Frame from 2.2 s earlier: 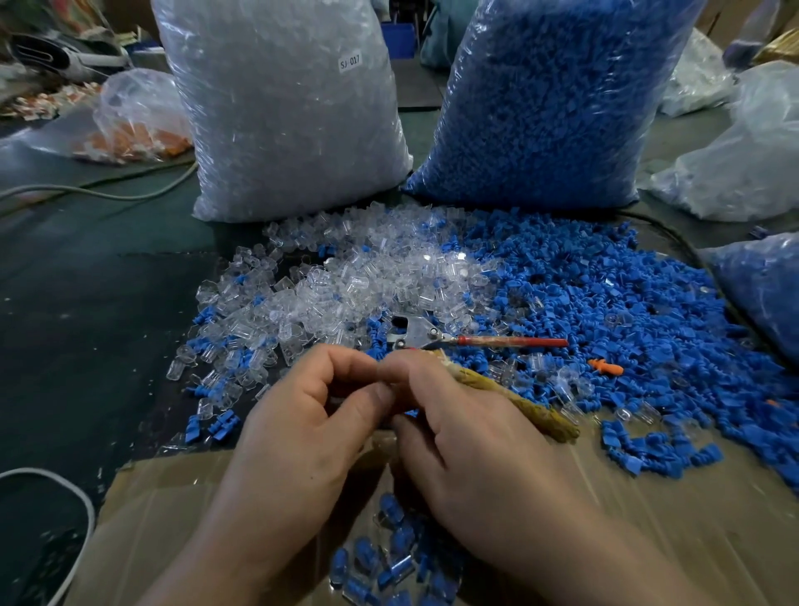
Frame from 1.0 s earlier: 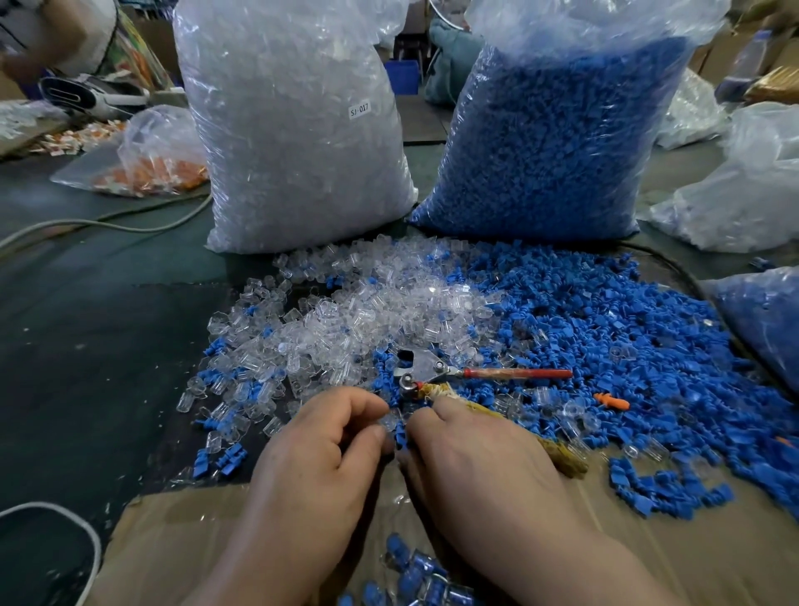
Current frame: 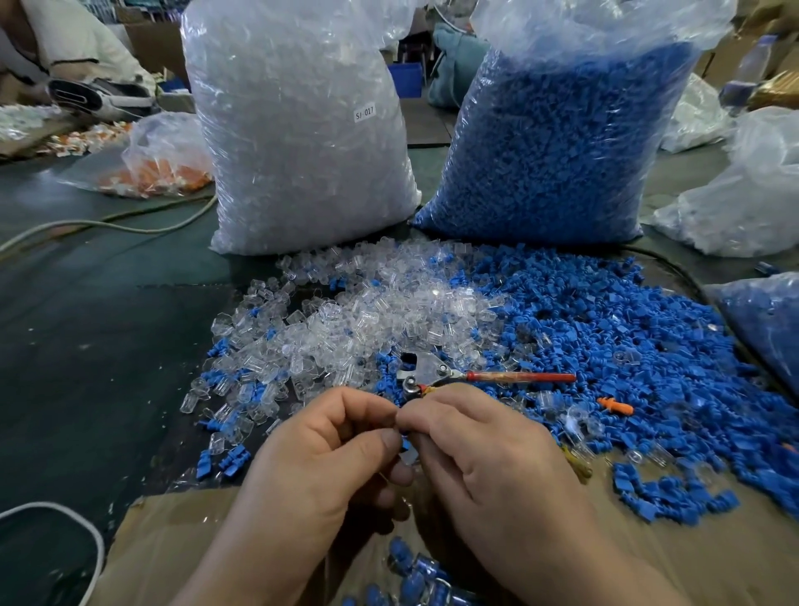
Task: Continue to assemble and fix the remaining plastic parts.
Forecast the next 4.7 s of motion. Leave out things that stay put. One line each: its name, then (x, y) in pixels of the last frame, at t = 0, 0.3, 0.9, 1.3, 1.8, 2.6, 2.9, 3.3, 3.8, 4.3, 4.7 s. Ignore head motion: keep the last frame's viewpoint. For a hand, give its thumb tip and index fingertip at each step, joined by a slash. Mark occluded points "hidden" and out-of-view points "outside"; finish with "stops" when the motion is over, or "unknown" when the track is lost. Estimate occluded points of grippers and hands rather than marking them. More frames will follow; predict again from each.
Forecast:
pliers with red and yellow handles: (464, 377) (451, 394) (458, 369) (438, 422) (442, 428) (453, 384) (478, 382) stops
small blue and clear plastic part: (402, 434) (389, 423) (369, 409) (359, 405) (364, 408) (403, 424) (418, 430) (410, 420) hidden hidden hidden
left hand: (402, 448)/(403, 426) (388, 444)/(383, 423) (372, 430)/(369, 404) (359, 424)/(362, 406) (360, 423)/(367, 404) (398, 435)/(402, 408) (407, 436)/(423, 418) (402, 408)/(404, 432) (385, 561)/(393, 541) (381, 439)/(351, 377) (397, 439)/(394, 384)
right hand: (419, 431)/(390, 419) (440, 420)/(452, 327) (468, 404)/(465, 349) (462, 466)/(428, 390) (447, 464)/(433, 421) (434, 418)/(447, 383) (420, 426)/(439, 446) (397, 443)/(418, 471) (471, 477)/(510, 491) (388, 452)/(420, 405) (406, 433)/(415, 417)

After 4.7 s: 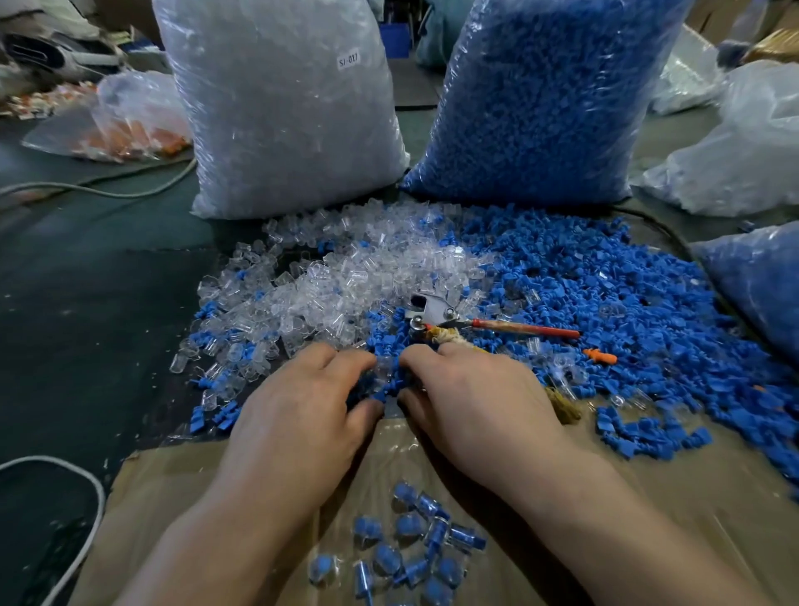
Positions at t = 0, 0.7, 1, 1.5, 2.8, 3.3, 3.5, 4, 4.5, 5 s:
small blue and clear plastic part: hidden hidden hidden (391, 361) (376, 343) (395, 356) (397, 351) (392, 370) (375, 365) (360, 359)
left hand: (386, 388)/(382, 337) (385, 391)/(385, 374) (384, 387)/(388, 370) (397, 375)/(408, 338) (372, 356)/(372, 325) (392, 372)/(405, 380) (390, 364)/(397, 379) (395, 378)/(389, 400) (400, 388)/(398, 365) (361, 384)/(369, 357)
right hand: (394, 381)/(403, 366) (382, 389)/(408, 372) (395, 379)/(423, 375) (399, 347)/(388, 365) (411, 347)/(403, 344) (405, 354)/(396, 353) (415, 345)/(404, 338) (400, 374)/(397, 373) (399, 380)/(387, 370) (456, 359)/(470, 307)

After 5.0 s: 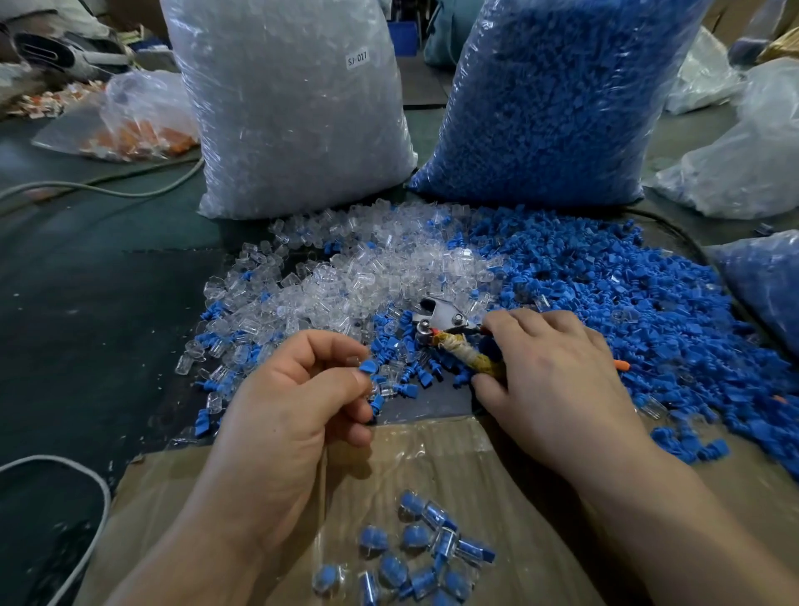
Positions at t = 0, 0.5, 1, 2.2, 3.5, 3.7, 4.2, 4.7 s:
pliers with red and yellow handles: (464, 341) (469, 328) (433, 374) (430, 338) (458, 350) stops
small blue and clear plastic part: (368, 367) (362, 361) (355, 353) (394, 391) hidden hidden hidden hidden
left hand: (369, 393)/(378, 365) (362, 385)/(368, 360) (355, 368)/(355, 348) (388, 388)/(395, 372) (327, 378)/(301, 349) (346, 396)/(315, 335) (355, 409)/(350, 374) (363, 394)/(360, 372)
right hand: (466, 366)/(480, 312) (472, 349)/(478, 318) (439, 404)/(433, 347) (407, 391)/(419, 375) (385, 432)/(407, 397) (370, 417)/(393, 379) (366, 407)/(400, 408) (390, 374)/(407, 396)

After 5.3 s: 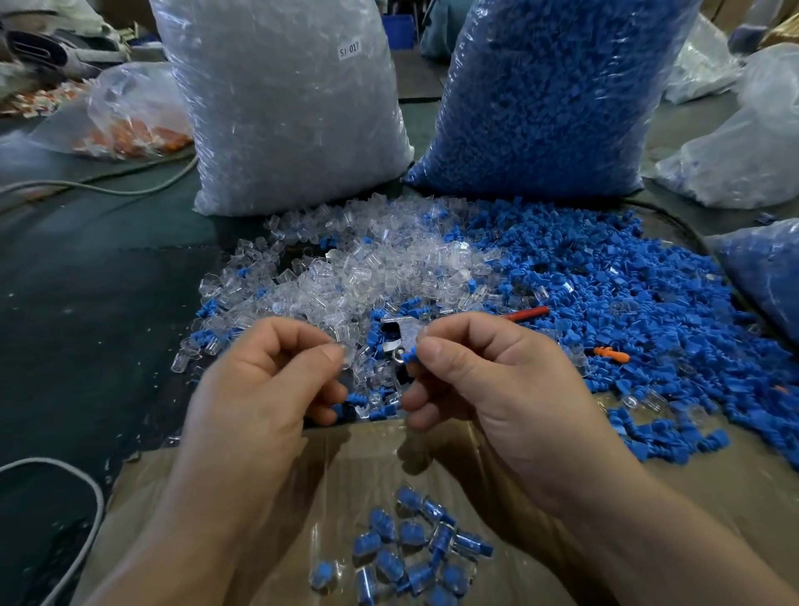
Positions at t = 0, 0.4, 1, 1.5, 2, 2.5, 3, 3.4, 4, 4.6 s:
pliers with red and yellow handles: (415, 332) (415, 332) (443, 353) (446, 346) (424, 362) (431, 369) (432, 366) (445, 347) (417, 335) (417, 335)
small blue and clear plastic part: (411, 354) (389, 373) (378, 372) (370, 360) (348, 349) (356, 356) (352, 348) (351, 343) (400, 369) (415, 378)
left hand: (339, 354)/(337, 347) (385, 389)/(393, 368) (388, 396)/(377, 367) (374, 385)/(370, 359) (350, 366)/(355, 348) (350, 374)/(360, 352) (348, 367)/(348, 350) (343, 357)/(347, 347) (397, 376)/(400, 352) (423, 377)/(408, 374)
right hand: (420, 350)/(413, 361) (395, 377)/(388, 376) (445, 378)/(454, 313) (453, 367)/(461, 320) (439, 399)/(431, 350) (438, 400)/(424, 346) (445, 396)/(441, 348) (454, 377)/(456, 322) (409, 374)/(410, 367) (421, 384)/(435, 423)

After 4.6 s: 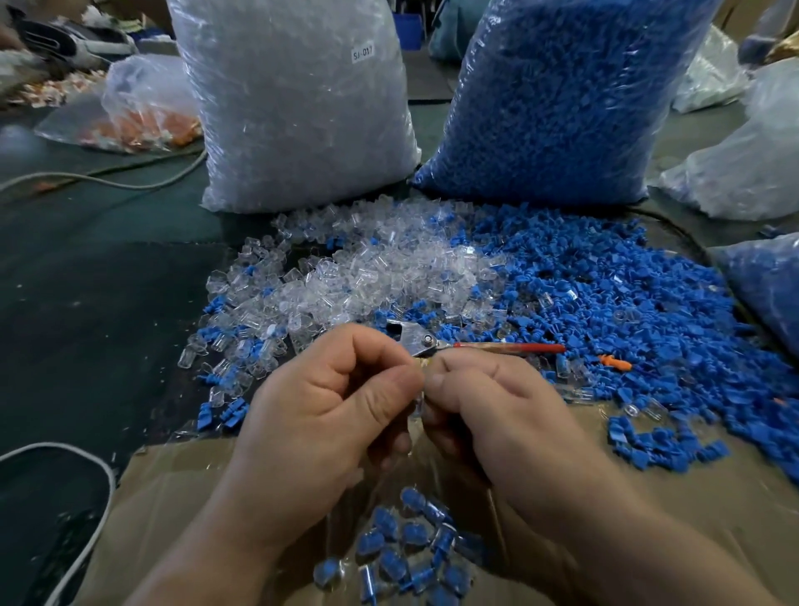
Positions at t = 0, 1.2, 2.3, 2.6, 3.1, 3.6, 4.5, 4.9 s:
pliers with red and yellow handles: (452, 346) (435, 362) (440, 361) (439, 358) (432, 356) (440, 362) (426, 332) (426, 332)
small blue and clear plastic part: (421, 381) hidden hidden hidden hidden hidden (370, 476) (370, 476)
left hand: (429, 381)/(414, 377) (364, 360)/(368, 361) (367, 353)/(380, 363) (372, 355)/(376, 362) (356, 354)/(367, 358) (357, 402)/(369, 401) (381, 412)/(360, 369) (379, 389)/(387, 371)
right hand: (427, 387)/(440, 426) (441, 376)/(453, 422) (449, 375)/(471, 418) (452, 369)/(470, 410) (456, 361)/(470, 404) (461, 356)/(474, 397) (381, 431)/(401, 398) (392, 398)/(395, 392)

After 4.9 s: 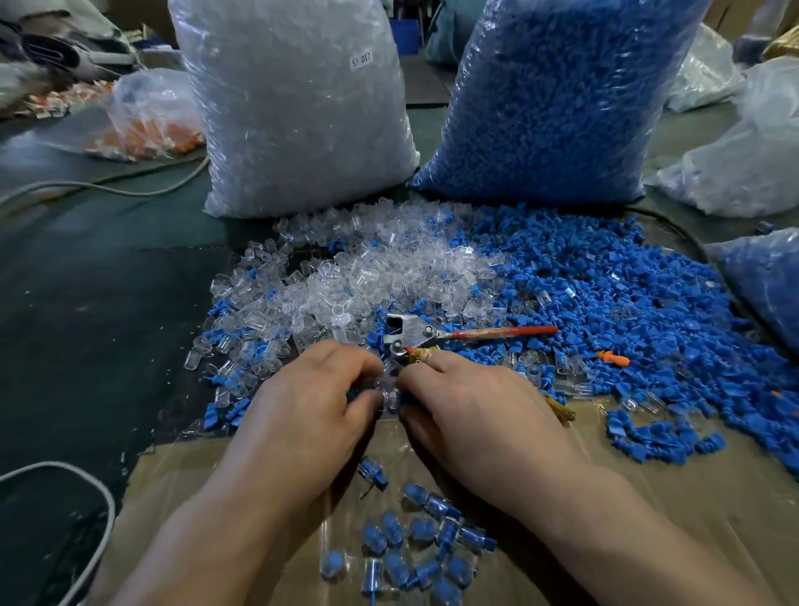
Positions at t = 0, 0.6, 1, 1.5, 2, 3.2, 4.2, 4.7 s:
small blue and clear plastic part: hidden hidden hidden hidden hidden (414, 396) (378, 362) (373, 358)
left hand: (381, 388)/(388, 371) (369, 370)/(378, 363) (384, 401)/(380, 374) (375, 403)/(378, 389) (373, 370)/(380, 360) (430, 420)/(406, 410) (372, 376)/(376, 361) (364, 368)/(367, 357)
right hand: (393, 397)/(396, 391) (426, 374)/(410, 361) (420, 375)/(409, 369) (412, 380)/(414, 365) (408, 385)/(413, 365) (409, 375)/(408, 395) (449, 383)/(451, 318) (457, 364)/(462, 313)

